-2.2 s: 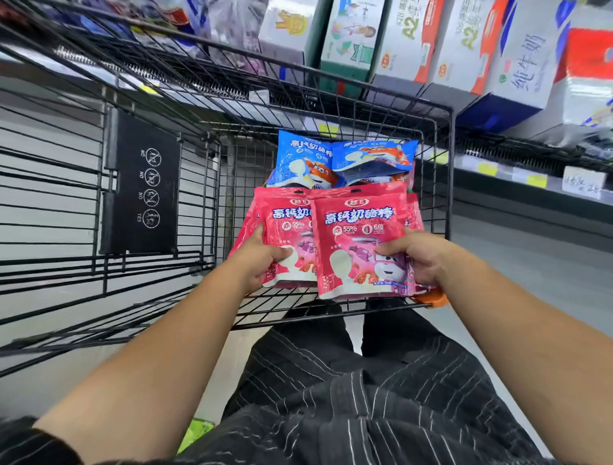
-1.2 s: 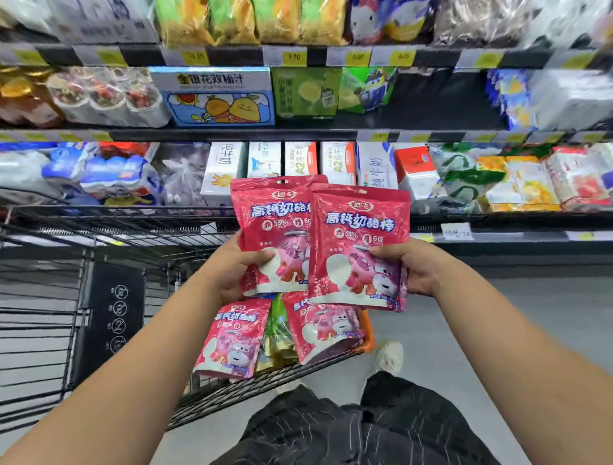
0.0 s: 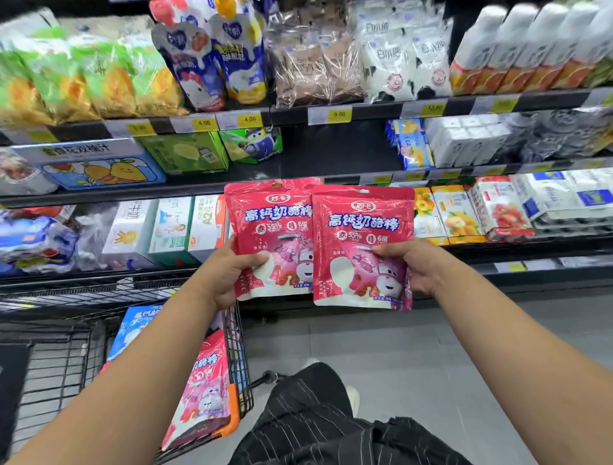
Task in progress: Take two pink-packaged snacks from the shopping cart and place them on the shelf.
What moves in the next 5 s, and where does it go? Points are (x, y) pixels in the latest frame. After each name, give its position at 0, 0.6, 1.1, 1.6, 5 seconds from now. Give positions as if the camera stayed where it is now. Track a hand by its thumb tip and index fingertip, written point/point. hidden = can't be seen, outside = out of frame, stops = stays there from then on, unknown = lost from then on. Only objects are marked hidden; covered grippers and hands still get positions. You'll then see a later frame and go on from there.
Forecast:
pink cheese stick pouch: (362, 248) (342, 190) (332, 185) (337, 178) (312, 123)
pink cheese stick pouch: (273, 240) (272, 191) (267, 193) (278, 193) hidden
left hand: (269, 259)/(265, 239) (265, 206)/(262, 190) (259, 194)/(258, 193) (269, 197)/(266, 193) unknown
right hand: (367, 255)/(366, 245) (349, 199)/(351, 200) (338, 194)/(342, 196) (342, 188)/(341, 187) (315, 142)/(319, 130)

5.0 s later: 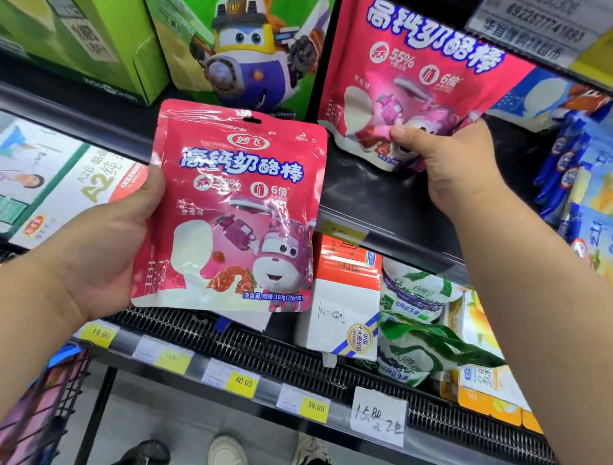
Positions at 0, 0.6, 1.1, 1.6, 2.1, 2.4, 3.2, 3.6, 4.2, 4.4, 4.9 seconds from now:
pink cheese stick pouch: (417, 77) (409, 53) (411, 64) (411, 64) hidden hidden hidden hidden hidden hidden hidden
pink cheese stick pouch: hidden hidden (274, 198) (349, 185) (432, 128) (438, 112) (431, 92) (446, 82) (448, 73) (454, 91) (454, 91)
right hand: (389, 135)/(410, 109) (389, 108)/(416, 85) (393, 168)/(437, 139) (343, 249)/(358, 195) (390, 201)/(429, 144) (399, 175)/(444, 126) (401, 166)/(463, 125) (408, 141)/(458, 112) (405, 126)/(450, 111) (415, 146)/(466, 121) (408, 245)/(433, 171)

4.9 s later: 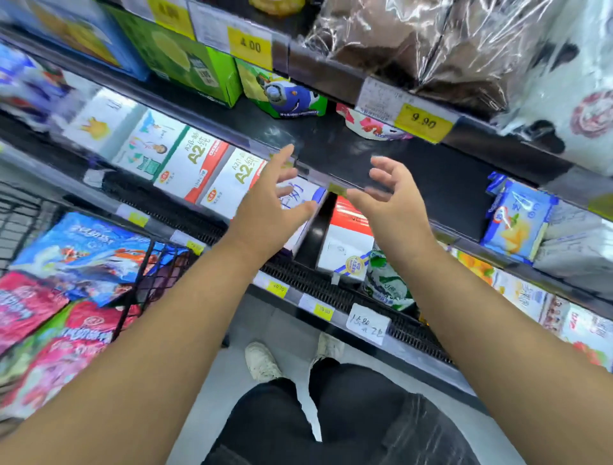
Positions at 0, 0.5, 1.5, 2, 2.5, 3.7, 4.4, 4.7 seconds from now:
pink cheese stick pouch: (65, 357) (65, 357) (65, 357) (65, 357) (65, 357) (62, 357) (33, 364) (17, 369)
pink cheese stick pouch: (24, 307) (24, 307) (24, 307) (24, 307) (24, 307) (10, 329) (13, 326) outside
left hand: (311, 205)/(288, 149) (133, 275)/(61, 196) outside outside outside outside outside outside
right hand: (345, 192)/(367, 158) (171, 260)/(184, 185) outside outside outside (47, 369)/(120, 329) (33, 379)/(55, 366) (16, 384)/(44, 363)

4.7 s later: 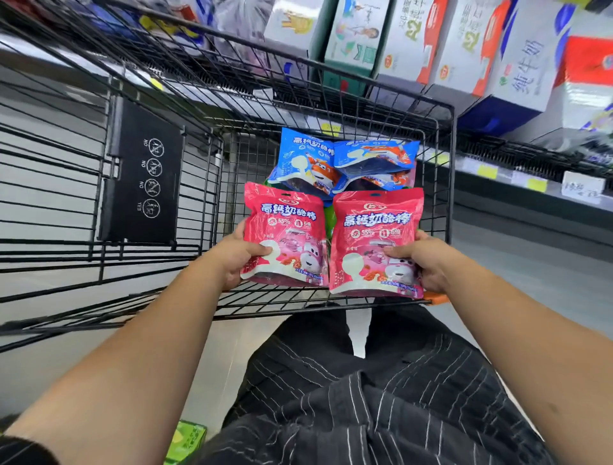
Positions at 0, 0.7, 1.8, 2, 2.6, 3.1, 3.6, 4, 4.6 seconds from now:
pink cheese stick pouch: (375, 244) (437, 228) outside outside outside outside outside outside outside
pink cheese stick pouch: (285, 236) (324, 212) outside outside outside outside outside outside (594, 3)
left hand: (272, 254)/(264, 221) (297, 242)/(307, 198) outside outside outside outside (582, 38)/(593, 10) outside (564, 27)/(554, 4)
right hand: (382, 255)/(386, 238) (439, 245)/(438, 220) outside outside outside outside outside outside outside

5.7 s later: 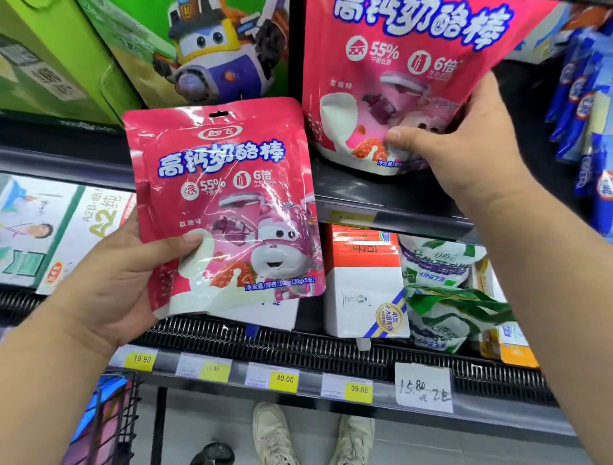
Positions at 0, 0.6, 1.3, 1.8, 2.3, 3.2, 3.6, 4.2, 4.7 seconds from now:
pink cheese stick pouch: (402, 67) (406, 54) (398, 38) (405, 42) hidden hidden hidden hidden hidden
pink cheese stick pouch: (225, 206) (238, 204) (256, 195) (318, 179) (377, 127) (393, 70) (394, 70) (395, 66) (371, 108)
left hand: (201, 242)/(201, 200) (213, 244)/(216, 197) (229, 232)/(231, 181) (291, 224)/(292, 168) (333, 175)/(337, 128) (355, 141)/(294, 71) (301, 102)/(304, 105) (315, 111)/(290, 106) (329, 187)/(297, 150)
right hand: (383, 141)/(435, 78) (397, 126)/(486, 55) (392, 106)/(484, 40) (402, 173)/(415, 158) (395, 193)/(406, 157) (393, 151)/(445, 101) (449, 127)/(434, 123) (426, 127)/(468, 119) (412, 204)/(464, 163)

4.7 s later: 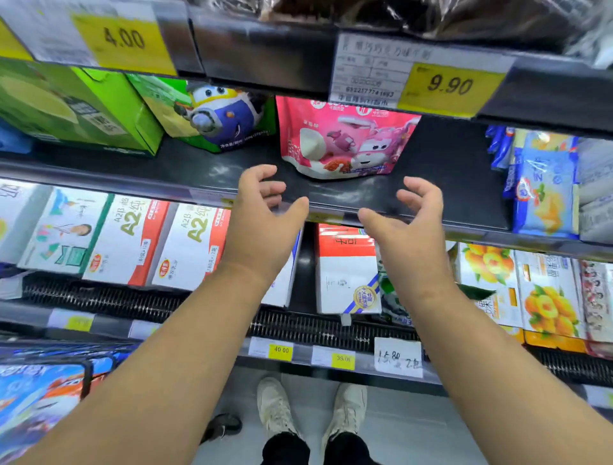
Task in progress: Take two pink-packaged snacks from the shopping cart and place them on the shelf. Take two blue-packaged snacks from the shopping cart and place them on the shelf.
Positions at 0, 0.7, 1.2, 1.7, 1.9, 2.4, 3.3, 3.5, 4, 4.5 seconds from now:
blue cheese stick pouch: (34, 403) (34, 403) (34, 403) (34, 403) (34, 403) (34, 403) (34, 403) (34, 403) outside (4, 398)
blue cheese stick pouch: hidden (75, 387) (75, 387) (75, 387) (75, 387) (75, 387) (75, 387) (75, 387) (50, 402) (75, 395)
left hand: (303, 196)/(279, 170) outside unknown
right hand: (363, 208)/(400, 178) outside/(83, 353) unknown

